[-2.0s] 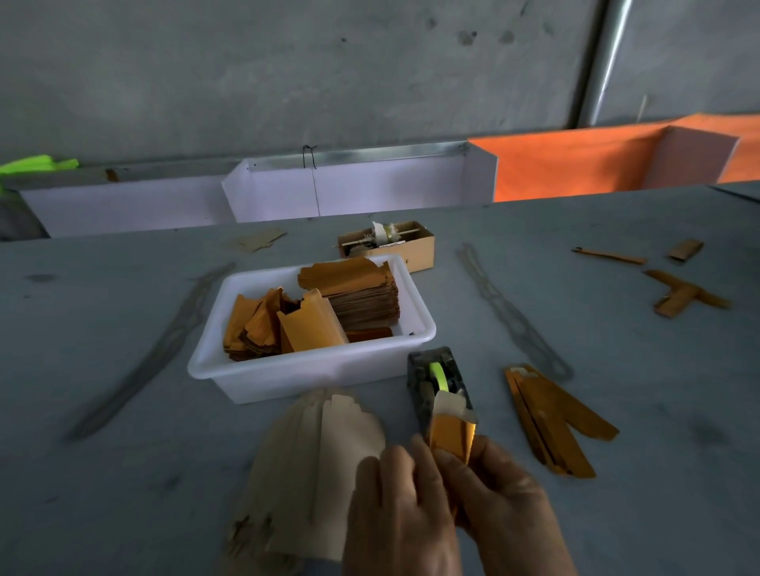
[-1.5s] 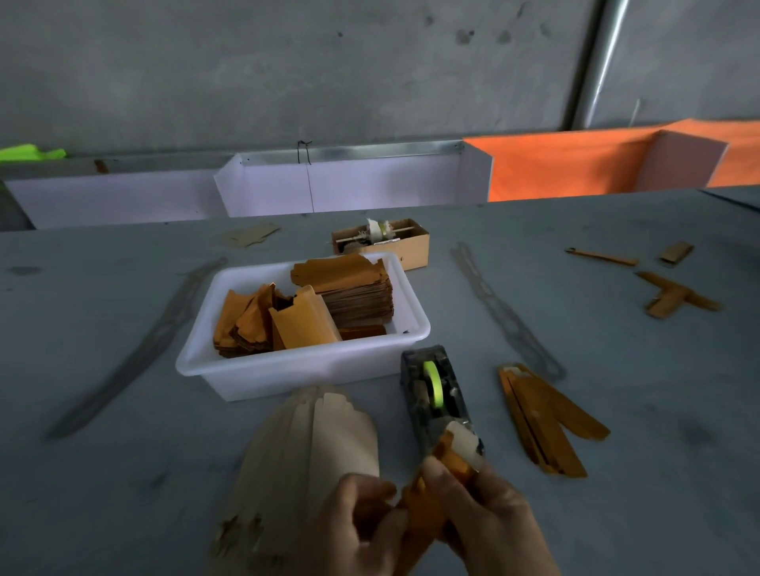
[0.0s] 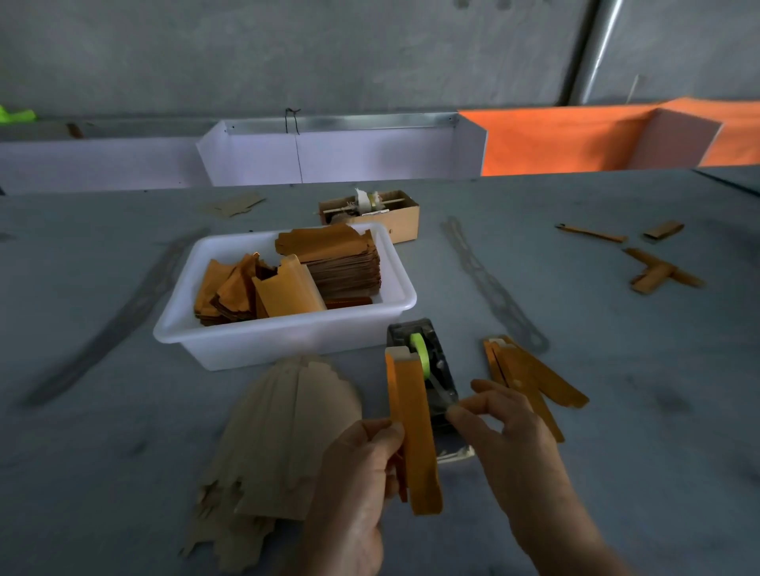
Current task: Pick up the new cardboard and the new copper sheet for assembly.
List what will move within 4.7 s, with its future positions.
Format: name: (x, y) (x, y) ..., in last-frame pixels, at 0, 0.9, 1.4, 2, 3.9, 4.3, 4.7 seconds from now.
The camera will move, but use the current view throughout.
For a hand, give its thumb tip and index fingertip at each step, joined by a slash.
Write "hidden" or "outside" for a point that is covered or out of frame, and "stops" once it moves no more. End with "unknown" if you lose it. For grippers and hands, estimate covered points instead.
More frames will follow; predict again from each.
copper-faced cardboard box blank: (413, 430) (450, 426) (441, 432) (446, 425) (487, 414) (533, 383) (535, 378)
left hand: (398, 423)/(410, 435) (433, 411)/(436, 419) (429, 419)/(437, 432) (442, 424)/(455, 426) (427, 445)/(419, 452) (368, 461)/(324, 387) (309, 414)/(290, 391)
right hand: (448, 408)/(448, 419) (438, 435)/(443, 442) (492, 426)/(491, 426) (453, 432)/(435, 410) (482, 405)/(473, 402) (533, 361)/(530, 351) (475, 406)/(464, 380)

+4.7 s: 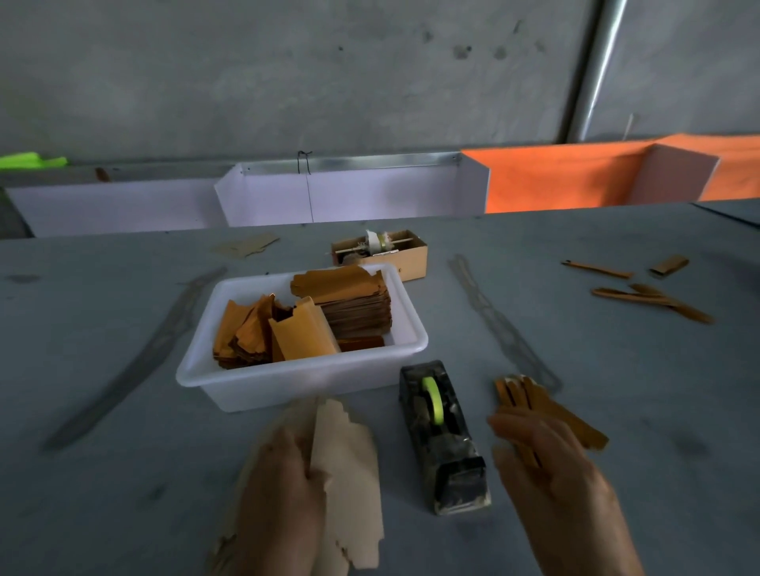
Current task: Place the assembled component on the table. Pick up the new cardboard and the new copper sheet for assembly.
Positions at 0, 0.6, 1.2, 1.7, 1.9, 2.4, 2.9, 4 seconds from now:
copper-faced cardboard box blank: (342, 481) (403, 475) (407, 475) (408, 464) (398, 461) (435, 496) (442, 490) (408, 481)
left hand: (325, 459)/(306, 435) (391, 485)/(407, 463) (415, 455)/(404, 456) (426, 450)/(417, 460) (419, 463)/(419, 457) (447, 495)/(450, 468) (445, 512)/(450, 496) (405, 483)/(403, 499)
right hand: (491, 453)/(479, 428) (420, 474)/(405, 461) (426, 484)/(427, 470) (415, 475)/(416, 462) (383, 488)/(394, 472) (429, 484)/(423, 453) (431, 485)/(426, 454) (478, 441)/(471, 445)

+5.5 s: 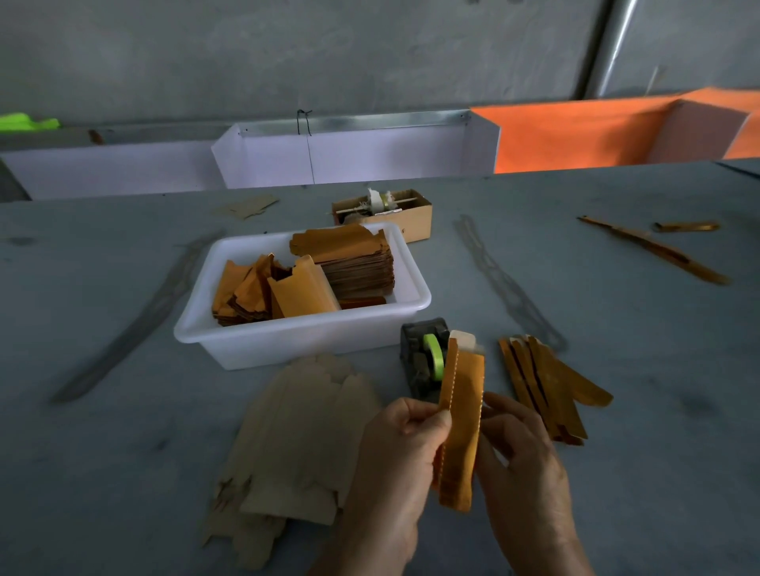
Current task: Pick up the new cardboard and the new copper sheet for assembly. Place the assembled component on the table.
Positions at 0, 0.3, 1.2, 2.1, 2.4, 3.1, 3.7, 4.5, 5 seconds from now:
copper-faced cardboard box blank: (460, 422) (463, 423) (463, 438) (476, 413) (472, 408) (553, 386) (574, 391) stops
copper-faced cardboard box blank: hidden hidden hidden hidden hidden (353, 447) (338, 429) (415, 431) (404, 428)
left hand: (446, 409)/(449, 421) (449, 408)/(454, 415) (458, 416)/(472, 439) (458, 433)/(470, 448) (446, 428)/(460, 443) (365, 433)/(320, 414) (313, 398)/(313, 420) (432, 418)/(416, 411) (417, 410)/(435, 426)
right hand: (458, 434)/(459, 444) (469, 434)/(469, 440) (467, 432)/(478, 397) (454, 429)/(482, 414) (451, 442)/(469, 423) (561, 371)/(565, 360) (558, 411)/(550, 386) (431, 445)/(424, 434) (392, 456)/(397, 435)

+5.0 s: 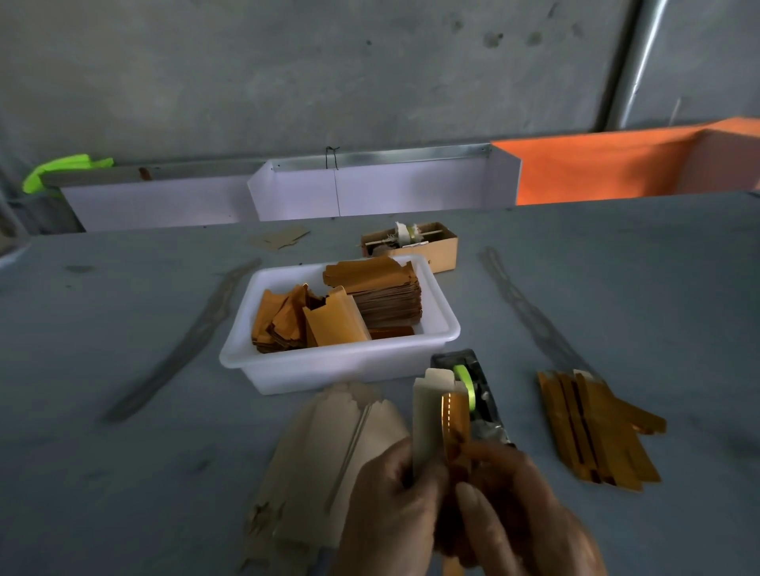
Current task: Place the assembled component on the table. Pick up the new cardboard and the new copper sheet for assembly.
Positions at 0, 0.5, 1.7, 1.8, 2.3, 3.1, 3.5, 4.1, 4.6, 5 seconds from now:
copper-faced cardboard box blank: (441, 457) (477, 486) (497, 518) (498, 516) (453, 464) (475, 452) (496, 457) (503, 469) (509, 482) (512, 481)
left hand: (452, 441)/(470, 457) (472, 466)/(486, 472) (487, 517)/(485, 523) (494, 525)/(484, 538) (435, 455)/(445, 473) (456, 442)/(466, 460) (480, 441)/(488, 456) (486, 451)/(496, 460) (501, 473)/(521, 480) (507, 465)/(529, 492)
right hand: (434, 484)/(435, 464) (471, 483)/(459, 474) (496, 496)/(479, 507) (485, 494)/(468, 503) (486, 429)/(481, 438) (498, 457)/(500, 468) (495, 464)/(496, 470) (540, 493)/(531, 479) (508, 468)/(522, 442) (501, 469)/(519, 453)

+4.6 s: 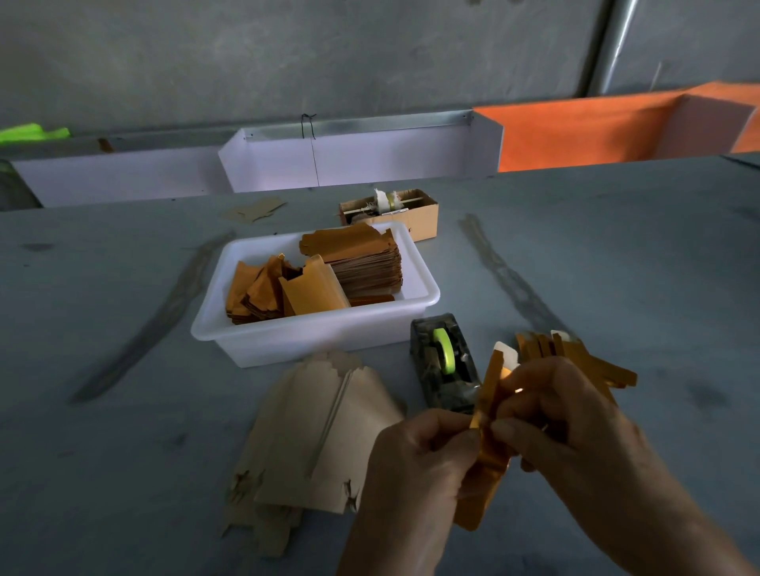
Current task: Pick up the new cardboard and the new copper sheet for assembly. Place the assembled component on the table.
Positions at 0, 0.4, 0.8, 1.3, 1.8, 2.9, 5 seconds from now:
copper-faced cardboard box blank: (487, 436) (489, 435) (497, 401) (485, 413) (551, 383) (576, 375) (576, 375)
copper-faced cardboard box blank: hidden hidden hidden (361, 437) (361, 437) (414, 428) (466, 469)
left hand: (480, 429)/(499, 434) (485, 420)/(507, 444) (475, 430)/(493, 437) (466, 437)/(481, 448) (379, 431)/(337, 415) (427, 435)/(404, 427) (440, 509)/(442, 516)
right hand: (486, 424)/(500, 397) (480, 425)/(497, 408) (471, 411)/(506, 393) (465, 447)/(472, 444) (565, 383)/(551, 382) (444, 444)/(439, 438) (454, 440)/(440, 458)

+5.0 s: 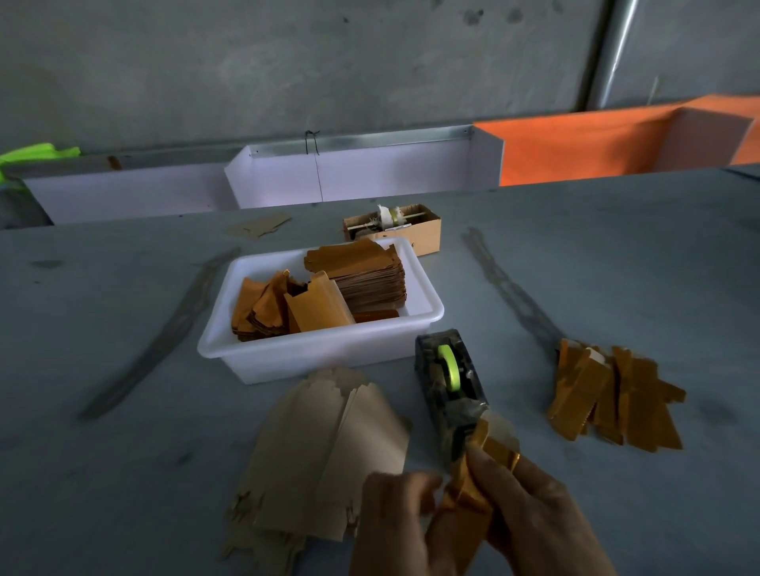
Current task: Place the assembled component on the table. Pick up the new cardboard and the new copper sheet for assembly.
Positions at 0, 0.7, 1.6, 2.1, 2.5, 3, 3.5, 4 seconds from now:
copper-faced cardboard box blank: (473, 489) (449, 446) (463, 427) (482, 439) (483, 444) (485, 443) (492, 456) (493, 460)
left hand: (447, 531)/(449, 538) (436, 438)/(450, 454) (452, 419)/(459, 434) (469, 429)/(474, 436) (470, 434)/(483, 437) (481, 431)/(485, 437) (490, 453)/(506, 458) (488, 448)/(508, 466)
right hand: (460, 459)/(446, 477) (479, 414)/(474, 421) (482, 433)/(483, 442) (480, 459)/(484, 461) (482, 452)/(486, 458) (541, 448)/(542, 452) (498, 461)/(491, 427) (492, 455)/(514, 438)

